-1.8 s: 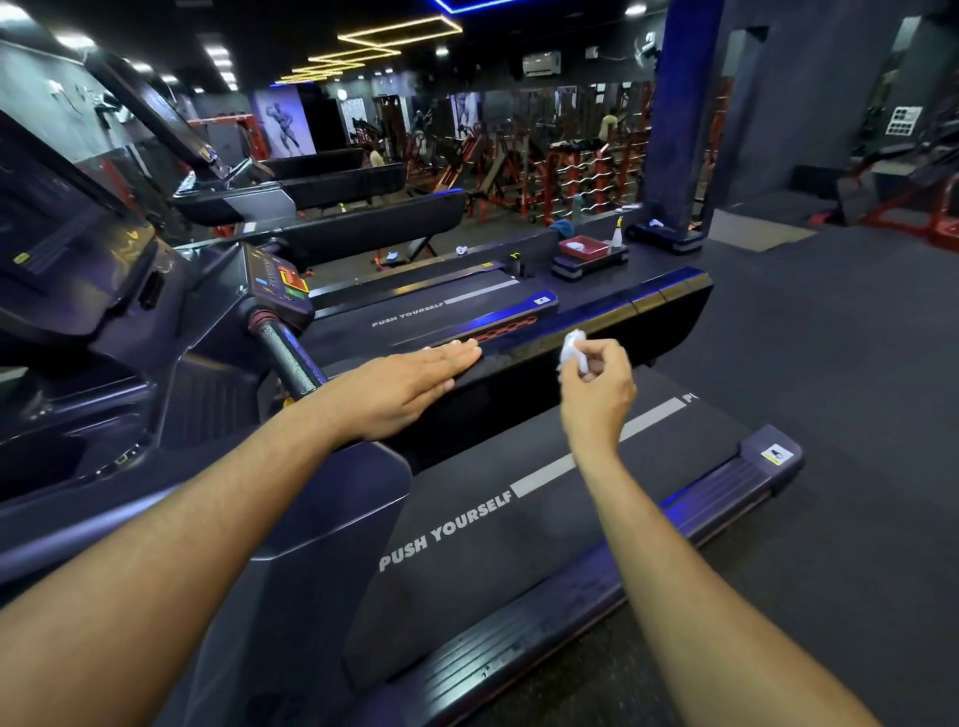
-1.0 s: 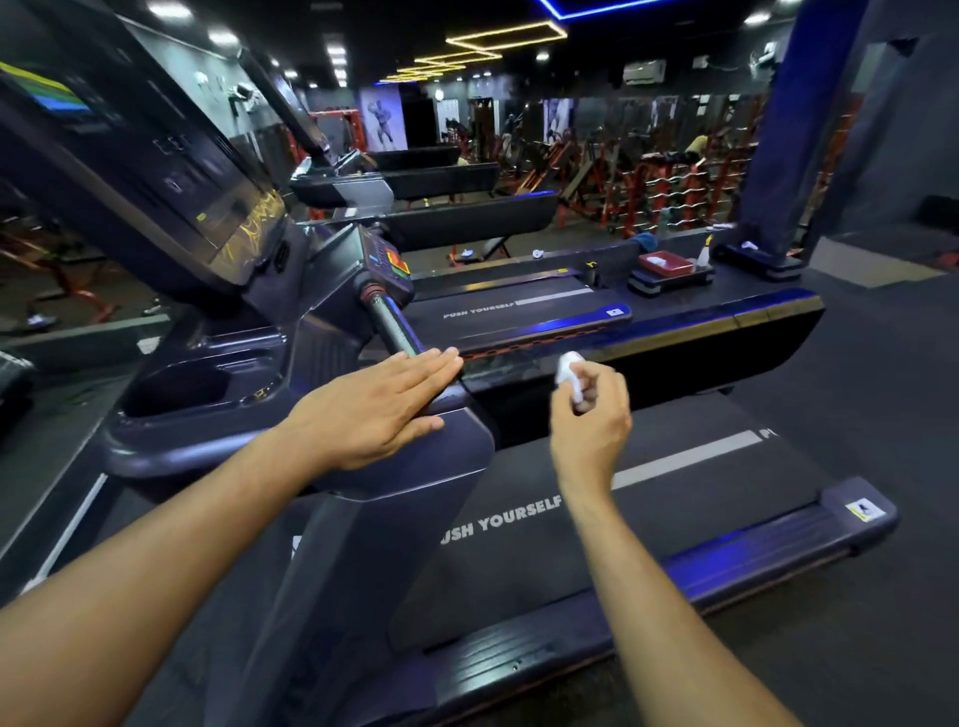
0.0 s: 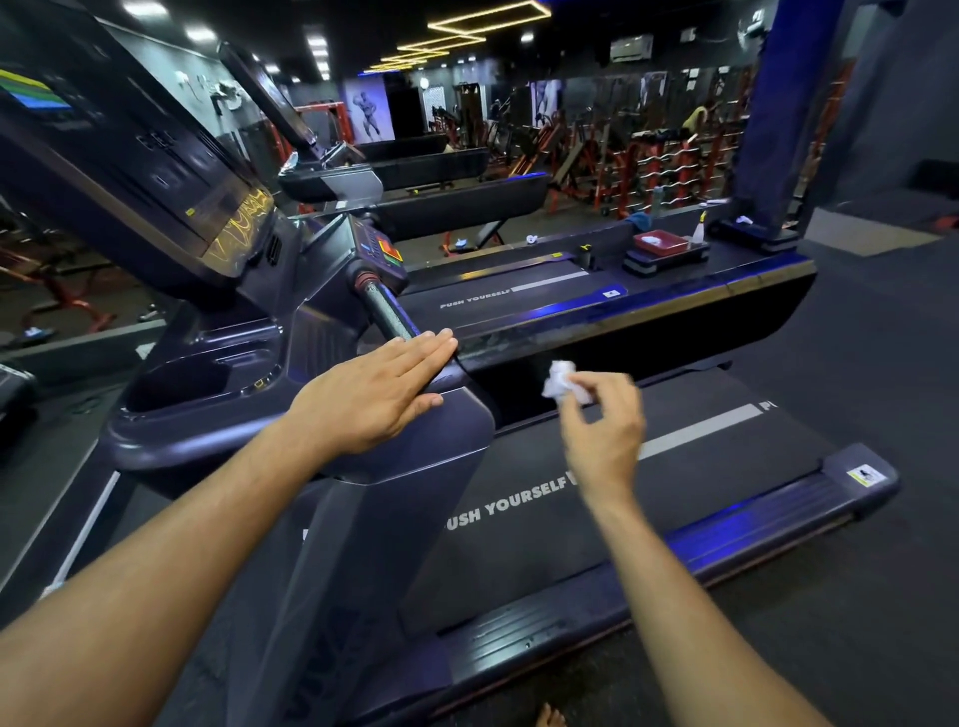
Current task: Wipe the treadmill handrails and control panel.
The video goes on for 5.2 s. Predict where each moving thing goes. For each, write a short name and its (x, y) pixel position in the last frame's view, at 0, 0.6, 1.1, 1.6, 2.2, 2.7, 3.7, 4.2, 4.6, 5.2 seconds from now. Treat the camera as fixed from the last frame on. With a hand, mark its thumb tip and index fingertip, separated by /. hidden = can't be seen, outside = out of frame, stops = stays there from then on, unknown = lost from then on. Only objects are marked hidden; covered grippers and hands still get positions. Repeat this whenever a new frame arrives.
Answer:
small crumpled white wipe: (562, 382) (528, 406) (529, 425) (807, 418) outside (873, 320) (789, 279) (728, 330) (633, 356) (494, 391)
left hand: (436, 393)/(447, 335) (436, 392)/(446, 333) (448, 379)/(455, 330) (754, 337)/(756, 316) (895, 408)/(879, 402) (819, 354)/(800, 347) (694, 236)/(671, 243) (665, 270)/(642, 274) (669, 277)/(646, 282) (675, 290)/(642, 289)
right hand: (586, 395)/(583, 383) (541, 412)/(539, 399) (530, 437)/(529, 426) (824, 424)/(831, 412) outside (879, 326)/(875, 316) (788, 275)/(782, 278) (742, 328)/(735, 334) (637, 357)/(632, 363) (506, 397)/(496, 387)

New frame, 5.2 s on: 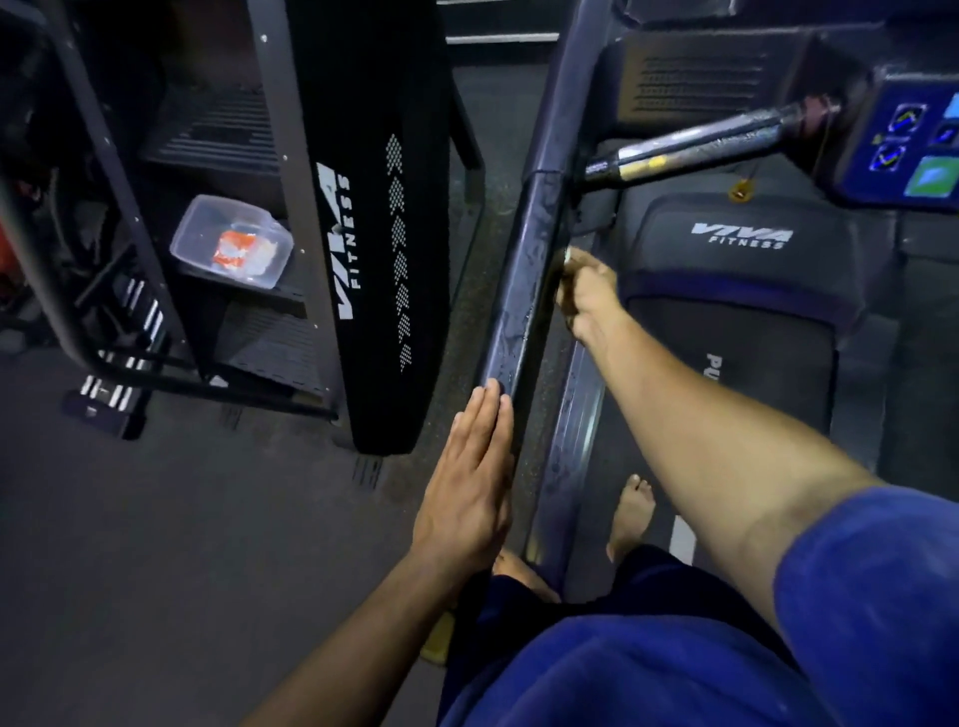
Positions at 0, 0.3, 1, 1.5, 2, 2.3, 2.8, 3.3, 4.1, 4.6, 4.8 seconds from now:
small crumpled white wipe: (566, 258) (574, 315) (605, 282) (554, 331) (577, 230) (541, 369) (575, 231) (574, 204) (560, 318) (524, 459) (552, 360)
left hand: (500, 461)/(502, 396) (500, 454)/(502, 396) (514, 420)/(507, 363) (515, 419)/(503, 364) (522, 414)/(503, 362) (518, 419)/(504, 363) (520, 417)/(503, 360) (518, 418)/(504, 361) (490, 512)/(485, 452) (482, 525)/(480, 459) (470, 515)/(477, 457)
right hand: (564, 275)/(564, 256) (591, 316)/(577, 303) (607, 281)/(601, 275) (552, 334)/(557, 332) (575, 246)/(576, 239) (538, 377)/(545, 370) (567, 253)/(567, 244) (571, 215)/(571, 206) (559, 324)/(557, 319) (523, 452)/(526, 456) (548, 368)/(546, 363)

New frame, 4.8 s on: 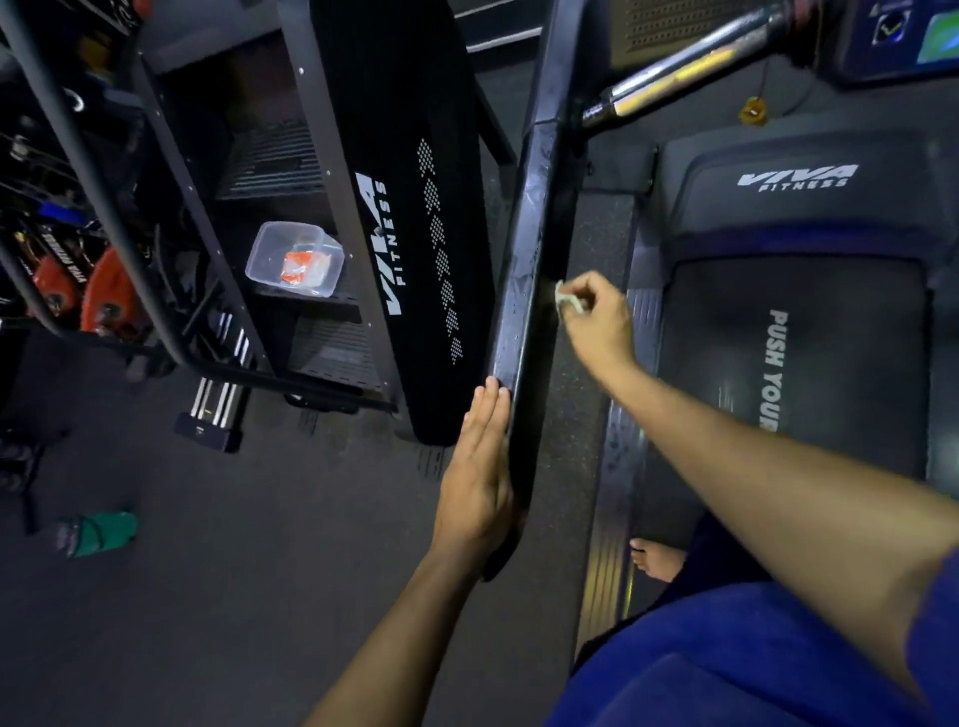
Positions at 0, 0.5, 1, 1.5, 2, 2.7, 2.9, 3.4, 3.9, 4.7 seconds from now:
small crumpled white wipe: (566, 298) (563, 399) (552, 281) (546, 267) (531, 320) (551, 412) (526, 536) (548, 422) (570, 459) (523, 473)
left hand: (496, 442)/(496, 386) (490, 442)/(497, 388) (480, 465)/(488, 408) (479, 465)/(488, 406) (481, 463)/(489, 408) (479, 465)/(490, 412) (480, 460)/(488, 410) (485, 453)/(491, 405) (527, 326)/(524, 280) (522, 329)/(523, 281)
right hand: (564, 307)/(561, 302) (561, 407)/(561, 404) (546, 302)/(546, 305) (549, 279)/(540, 275) (535, 332)/(524, 332) (547, 417)/(542, 412) (525, 536)/(524, 535) (544, 437)/(537, 428) (570, 456)/(562, 449) (522, 474)/(514, 470)

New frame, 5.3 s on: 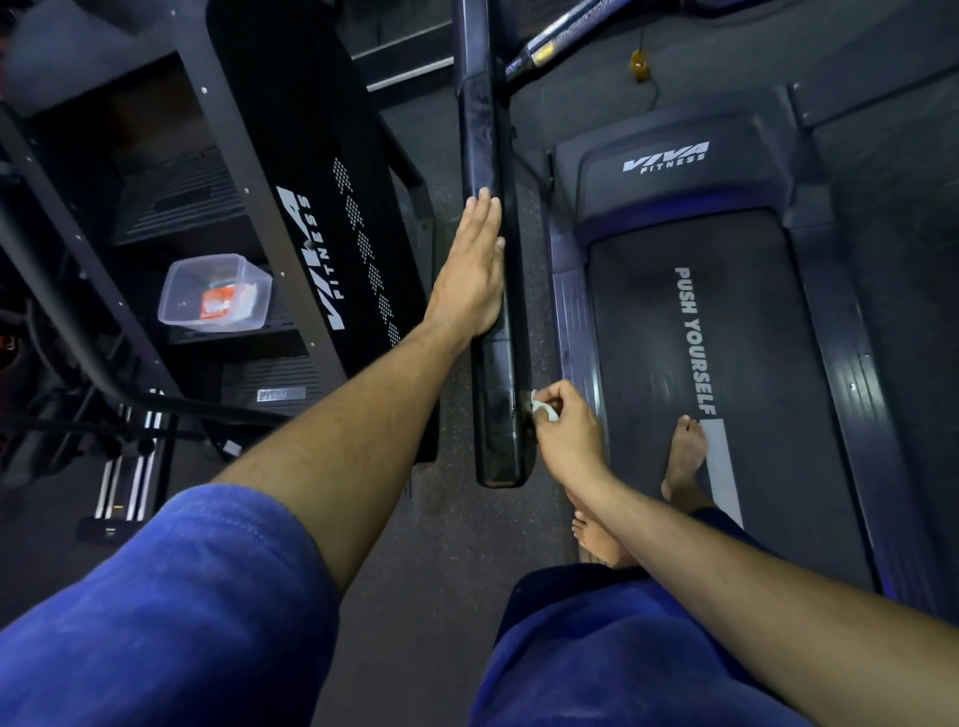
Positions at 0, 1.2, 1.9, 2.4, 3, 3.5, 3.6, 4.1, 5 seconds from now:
small crumpled white wipe: (541, 406) outside outside outside outside outside outside outside outside
left hand: (498, 241)/(490, 202) (871, 94)/(882, 45) outside outside outside outside outside outside outside
right hand: (539, 411)/(534, 404) outside outside outside outside outside outside outside outside

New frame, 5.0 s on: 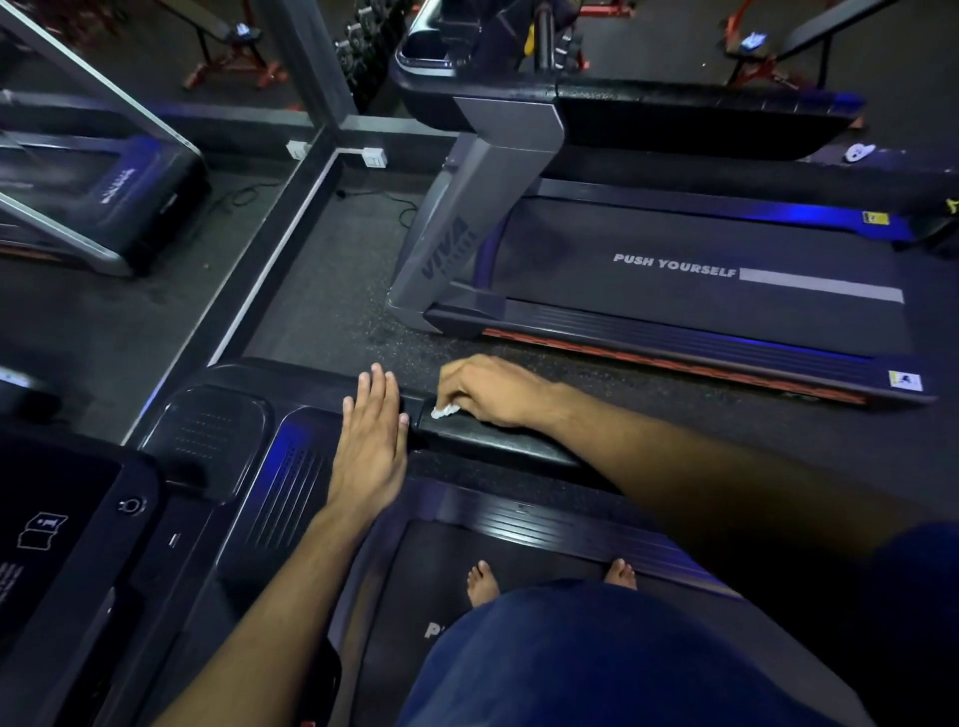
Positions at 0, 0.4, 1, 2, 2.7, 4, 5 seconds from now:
small crumpled white wipe: (445, 409) (582, 440) (596, 443) (644, 461) (902, 514) (767, 538) (874, 585)
left hand: (399, 415)/(385, 376) (429, 419)/(413, 382) (494, 437)/(489, 391) (577, 465)/(581, 416) (631, 474)/(643, 428) (628, 469)/(646, 427) (596, 476)/(634, 448)
right hand: (457, 404)/(443, 411) (600, 438)/(580, 441) (620, 442)/(594, 439) (660, 487)/(634, 463) (913, 533)/(887, 504) (770, 554)/(771, 529) (878, 595)/(881, 585)

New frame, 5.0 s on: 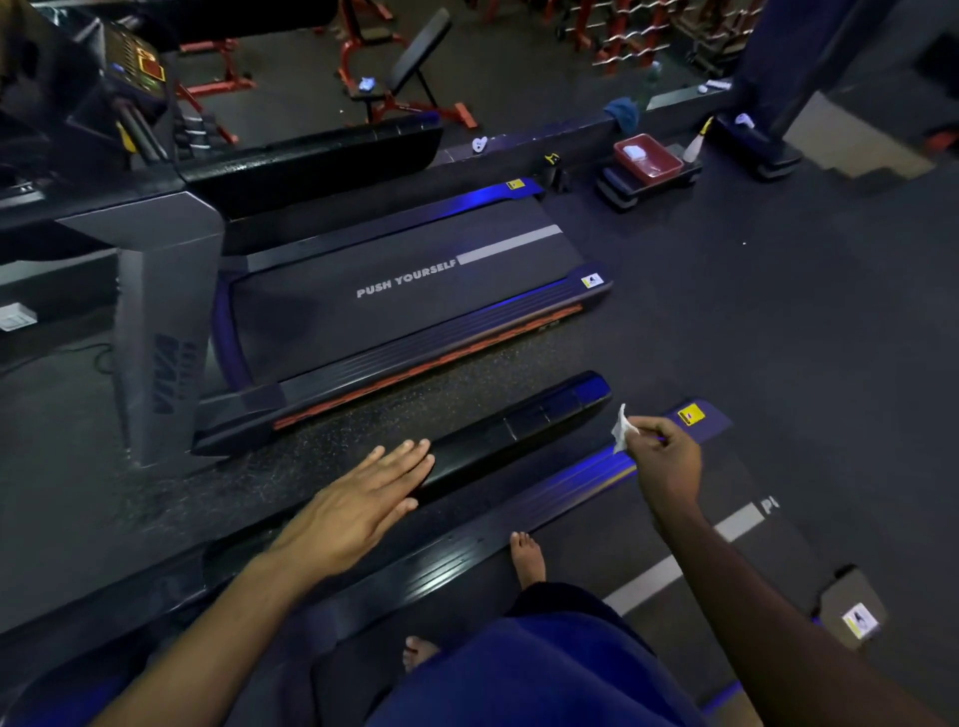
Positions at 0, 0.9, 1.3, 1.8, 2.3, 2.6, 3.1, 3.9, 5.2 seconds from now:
small crumpled white wipe: (622, 430) (492, 478) (597, 423) (545, 457) (493, 467) (535, 461) (507, 472) (395, 531) (369, 542)
left hand: (410, 497)/(427, 452) (398, 507)/(418, 461) (400, 509)/(422, 462) (396, 508)/(421, 463) (396, 508)/(421, 463) (395, 507)/(420, 463) (396, 508)/(420, 464) (264, 567)/(291, 511) (248, 571)/(272, 503)
right hand: (627, 435)/(625, 427) (489, 483)/(493, 476) (585, 430)/(587, 425) (541, 463)/(548, 461) (488, 476)/(486, 468) (537, 465)/(542, 463) (490, 481)/(494, 476) (382, 539)/(386, 537) (380, 539)/(381, 536)

